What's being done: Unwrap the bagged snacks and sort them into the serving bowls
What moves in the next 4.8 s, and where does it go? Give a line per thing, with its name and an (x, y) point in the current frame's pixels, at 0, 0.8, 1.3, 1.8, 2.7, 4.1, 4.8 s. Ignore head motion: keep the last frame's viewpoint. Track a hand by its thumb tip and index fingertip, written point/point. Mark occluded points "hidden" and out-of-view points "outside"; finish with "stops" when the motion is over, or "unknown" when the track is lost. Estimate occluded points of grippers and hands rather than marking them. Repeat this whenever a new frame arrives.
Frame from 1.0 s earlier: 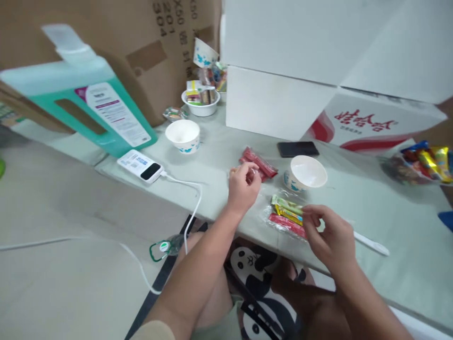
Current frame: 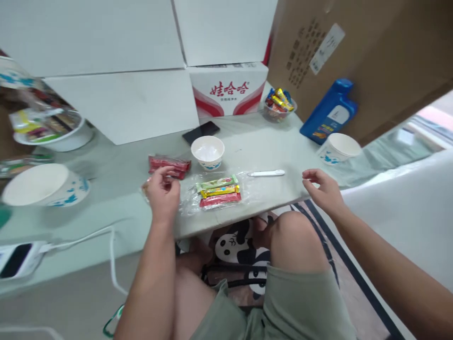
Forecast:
white plastic bowl: (58, 135) (58, 135) (58, 161) (108, 145) (241, 100) (251, 146) (251, 146)
bunch of green, yellow and red snack sticks: (219, 192) (219, 192) (219, 192) (219, 192) (219, 192) (216, 197) (264, 135)
pile of assorted snack packets: (44, 125) (44, 125) (47, 141) (51, 146) (57, 154) stops
left hand: (178, 181)/(173, 170) (117, 190)/(111, 181) (113, 188)/(111, 181) (135, 186)/(132, 184) (143, 178)/(144, 178) (200, 187)/(197, 192) (193, 174)/(187, 180)
right hand: (303, 180)/(301, 176) (100, 167)/(90, 167) (60, 162)/(66, 162) unknown

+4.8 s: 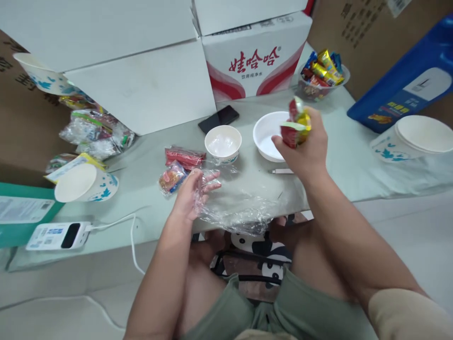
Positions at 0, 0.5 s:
bunch of green, yellow and red snack sticks: (297, 123) (276, 141)
left hand: (205, 171)/(200, 177) (193, 169)/(202, 174)
right hand: (269, 140)/(278, 117) (260, 206)/(253, 166)

